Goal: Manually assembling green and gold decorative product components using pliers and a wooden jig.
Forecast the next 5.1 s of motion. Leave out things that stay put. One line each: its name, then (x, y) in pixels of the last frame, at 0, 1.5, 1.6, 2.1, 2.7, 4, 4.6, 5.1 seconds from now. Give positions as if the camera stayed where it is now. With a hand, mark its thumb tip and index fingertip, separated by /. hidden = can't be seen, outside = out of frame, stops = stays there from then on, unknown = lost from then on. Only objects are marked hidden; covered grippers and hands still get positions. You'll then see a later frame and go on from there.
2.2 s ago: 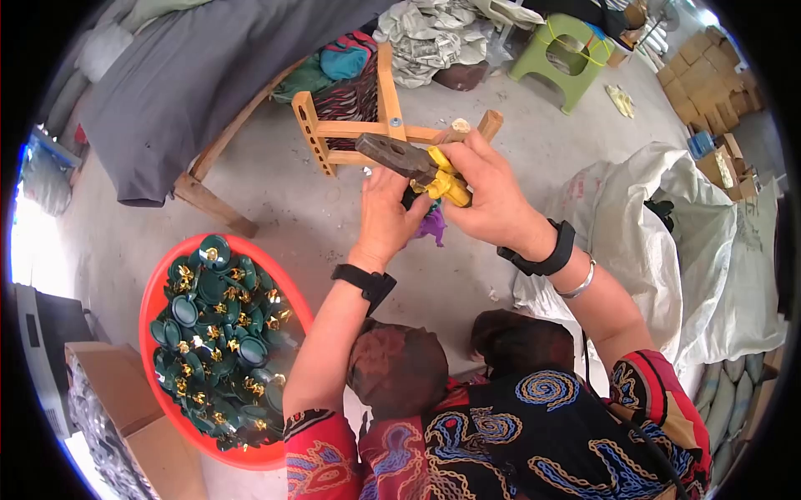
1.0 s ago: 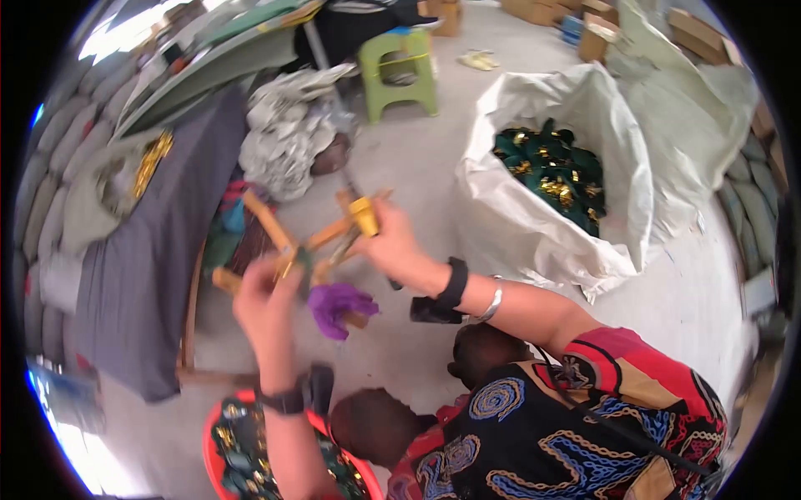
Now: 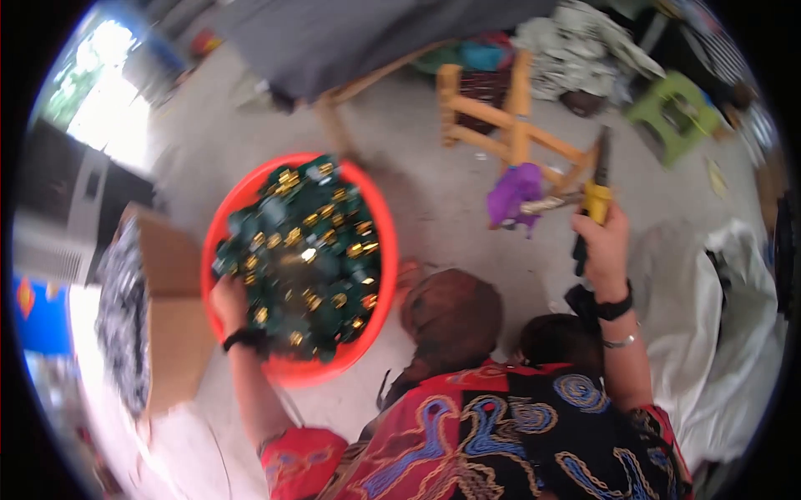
yellow-handled pliers: (597, 200) (720, 133) (599, 145) (598, 156) (620, 208) (605, 153) (553, 148) (733, 100)
metal punch rod: (551, 203) (550, 146) (546, 155) (545, 156) (577, 204) (581, 146) (567, 133) (547, 140)
green disc with gold fitting: (227, 269) (541, 183) (539, 182) (523, 165) hidden hidden hidden hidden
left hand: (238, 277)/(236, 277) (546, 174)/(535, 171) (544, 172)/(535, 168) (522, 163)/(520, 148) (553, 196)/(548, 163) (517, 169)/(516, 161) (523, 168)/(523, 156) (544, 171)/(539, 161)
right hand: (574, 219)/(579, 190) (681, 129)/(701, 105) (612, 173)/(614, 147) (589, 177)/(601, 158) (597, 220)/(606, 193) (589, 176)/(595, 140) (561, 170)/(560, 142) (681, 112)/(699, 77)

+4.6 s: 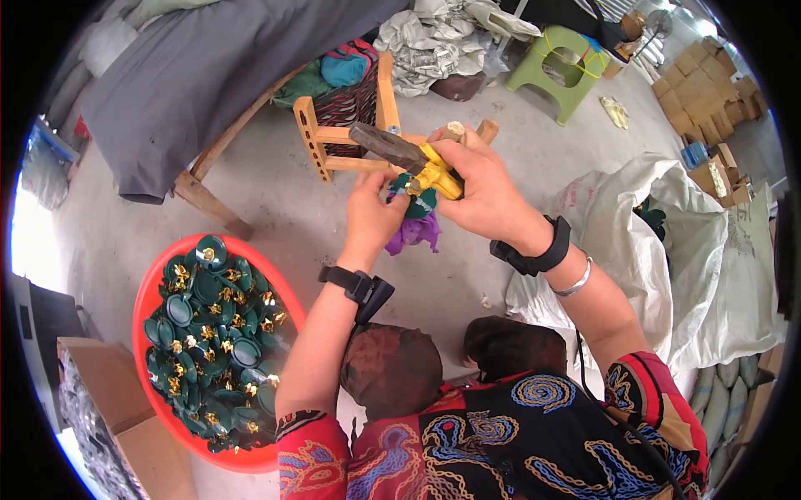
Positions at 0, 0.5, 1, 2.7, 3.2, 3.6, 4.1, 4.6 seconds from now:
yellow-handled pliers: (427, 167) (656, 53) (422, 175) (508, 216) (527, 156) (445, 163) (622, 68) (427, 171)
metal punch rod: (439, 144) (421, 153) (417, 160) (456, 232) (468, 158) (438, 157) (427, 161) (422, 164)
green disc with gold fitting: hidden hidden hidden (252, 355) (416, 198) (420, 199) (421, 203) hidden
left hand: (403, 191)/(399, 179) (426, 187)/(418, 178) (415, 194)/(407, 186) (260, 359)/(253, 355) (404, 198)/(407, 179) (413, 201)/(413, 180) (422, 195)/(416, 178) (416, 199)/(409, 191)
right hand: (443, 189)/(433, 157) (582, 85)/(603, 34) (446, 183)/(441, 147) (489, 240)/(489, 207) (509, 193)/(507, 146) (464, 189)/(446, 151) (570, 112)/(587, 49) (443, 196)/(441, 161)

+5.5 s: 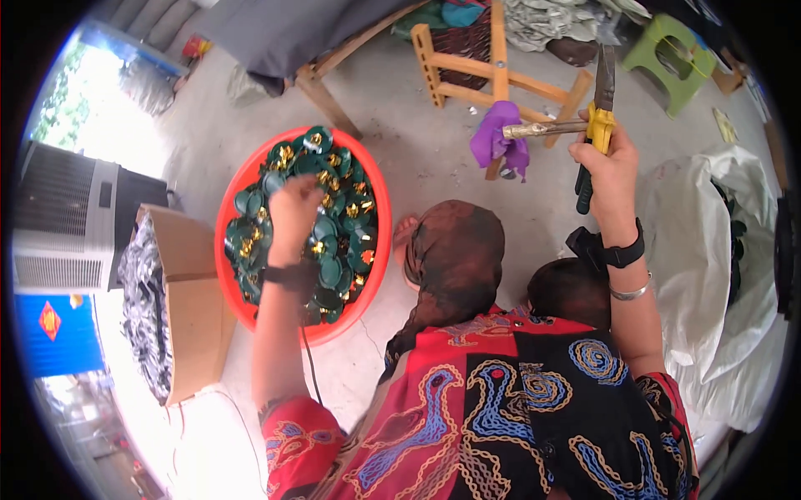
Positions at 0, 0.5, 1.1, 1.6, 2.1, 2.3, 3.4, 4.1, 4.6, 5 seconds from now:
yellow-handled pliers: (599, 126) (589, 125) (560, 74) (554, 60) (569, 70) (539, 75) (628, 135) (604, 128) (592, 85) (531, 89)
metal punch rod: (551, 127) (538, 132) (532, 78) (523, 92) (529, 93) (543, 84) (569, 123) (544, 129) (544, 73) (526, 80)
green disc with gold fitting: hidden (356, 243) (513, 121) (518, 122) (520, 122) (508, 122) hidden hidden hidden hidden
green disc with gold fitting: hidden hidden hidden hidden hidden hidden hidden (303, 265) (500, 118) (511, 124)
left hand: (326, 192)/(321, 178) (360, 249)/(359, 239) (514, 123)/(510, 85) (521, 117)/(515, 107) (519, 119)/(514, 108) (504, 118)/(504, 108) (324, 164)/(317, 154) (318, 261)/(314, 265) (488, 107)/(494, 111) (500, 108)/(499, 103)
right hand: (575, 145)/(579, 114) (564, 147)/(568, 115) (561, 98)/(553, 58) (574, 80)/(555, 34) (568, 101)/(568, 65) (539, 101)/(544, 71) (603, 148)/(608, 121) (579, 149)/(582, 118) (586, 103)/(583, 59) (539, 104)/(534, 70)

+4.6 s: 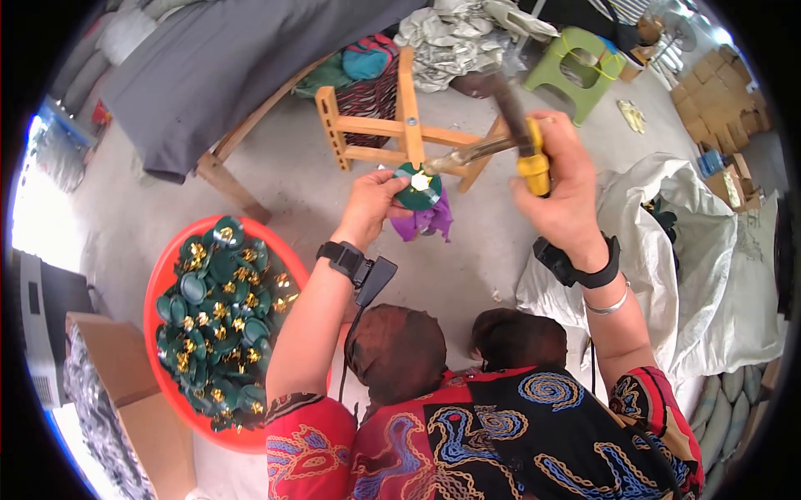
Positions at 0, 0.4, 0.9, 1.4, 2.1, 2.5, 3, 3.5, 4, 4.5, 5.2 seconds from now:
yellow-handled pliers: (529, 156) (457, 163) (631, 55) (446, 165) (530, 197) (528, 187) (534, 191) (504, 144) (465, 155) (537, 127) (546, 207)
metal punch rod: (476, 150) (451, 153) (446, 150) (444, 154) (466, 179) (482, 198) (484, 202) (470, 147) (451, 145) (453, 147) hidden
green disc with gold fitting: (419, 186) (431, 190) (441, 188) (423, 202) (701, 223) hidden hidden hidden hidden hidden hidden
green disc with gold fitting: hidden hidden hidden hidden hidden (280, 327) (273, 306) (434, 186) (441, 189) (446, 182) (662, 171)
left hand: (406, 177)/(411, 178) (418, 174)/(415, 169) (443, 181)/(431, 177) (435, 186)/(429, 176) (638, 132)/(628, 71) (281, 335)/(275, 318) (284, 312)/(279, 296) (426, 187)/(428, 144) (438, 187)/(434, 175) (439, 181)/(434, 171) (661, 172)/(644, 128)
right hand: (522, 175)/(521, 130) (466, 177)/(461, 141) (582, 87)/(594, 30) (461, 186)/(455, 151) (517, 209)/(529, 186) (502, 210)/(503, 178) (511, 213)/(513, 180) (494, 170)/(490, 122) (474, 178)/(466, 134) (523, 163)/(516, 119) (525, 209)/(532, 183)

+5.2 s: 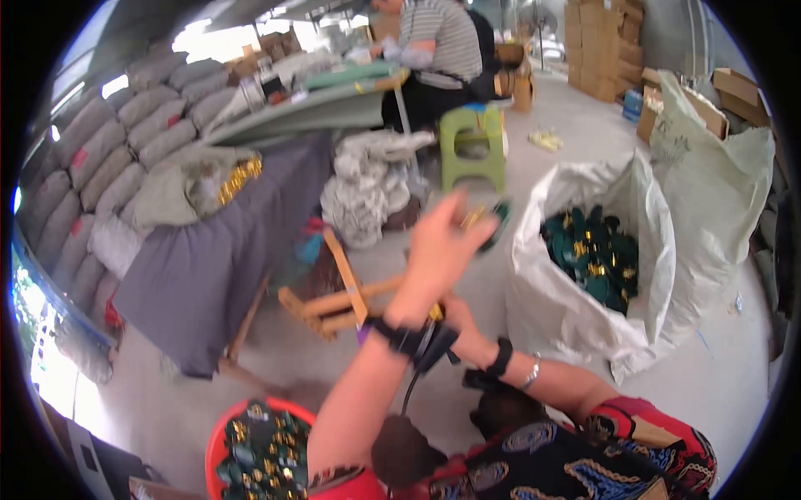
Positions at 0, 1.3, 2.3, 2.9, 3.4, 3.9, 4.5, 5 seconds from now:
yellow-handled pliers: (437, 311) (389, 301) (361, 282) (367, 303) (441, 275) (447, 282) (408, 320) (394, 289)
metal punch rod: hidden (362, 310) (366, 301) (368, 319) (413, 295) (422, 305) (387, 346) (371, 304)
green disc with gold fitting: hidden (341, 355) (378, 326) (378, 339) (372, 309) hidden hidden hidden
green disc with gold fitting: hidden hidden hidden hidden hidden hidden (338, 484) (363, 333)
left hand: (478, 230)/(454, 206) (330, 362)/(335, 356) (377, 322)/(369, 329) (376, 337)/(370, 337) (375, 308)/(370, 302) (352, 285)/(337, 260) (348, 487)/(340, 480) (357, 338)/(354, 325)
right hand: (418, 324)/(418, 301) (382, 326)/(365, 293) (370, 298)/(354, 273) (379, 321)/(371, 297) (424, 299)/(424, 280) (434, 311)/(428, 289) (406, 344)/(395, 321) (390, 318)/(377, 286)

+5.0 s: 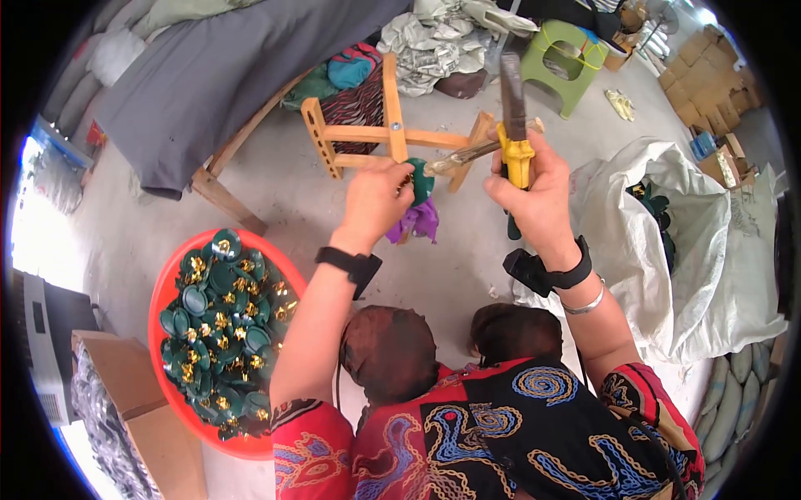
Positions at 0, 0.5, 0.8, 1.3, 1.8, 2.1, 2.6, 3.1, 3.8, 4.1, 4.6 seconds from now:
yellow-handled pliers: (516, 149) (431, 156) (456, 136) (488, 124) (523, 155) (492, 185) (490, 188) (511, 181) (435, 154) (480, 92) (459, 139)
metal punch rod: (473, 151) (432, 146) (427, 156) (429, 145) (488, 166) (470, 182) (441, 206) (458, 195) (431, 152) (429, 148) (425, 156)
green disc with gold fitting: (416, 181) (420, 188) (424, 191) (421, 188) (482, 147) hidden hidden hidden hidden hidden hidden
green disc with gold fitting: hidden hidden hidden hidden hidden hidden (259, 338) (263, 308) (423, 187) stops
left hand: (405, 185)/(410, 167) (415, 185)/(414, 157) (424, 182)/(420, 170) (422, 182)/(417, 172) (500, 129)/(492, 121) (595, 119)/(578, 78) (268, 355)/(256, 343) (272, 311)/(263, 306) (417, 190)/(411, 158) (421, 184)/(416, 170) (418, 185)/(413, 168)
right hand: (491, 180)/(493, 134) (439, 180)/(428, 146) (464, 153)/(454, 114) (489, 159)/(482, 120) (506, 176)/(518, 162) (477, 202)/(489, 172) (472, 215)/(469, 180) (489, 207)/(488, 175) (453, 171)/(436, 134) (484, 125)/(460, 81) (467, 164)/(458, 131)

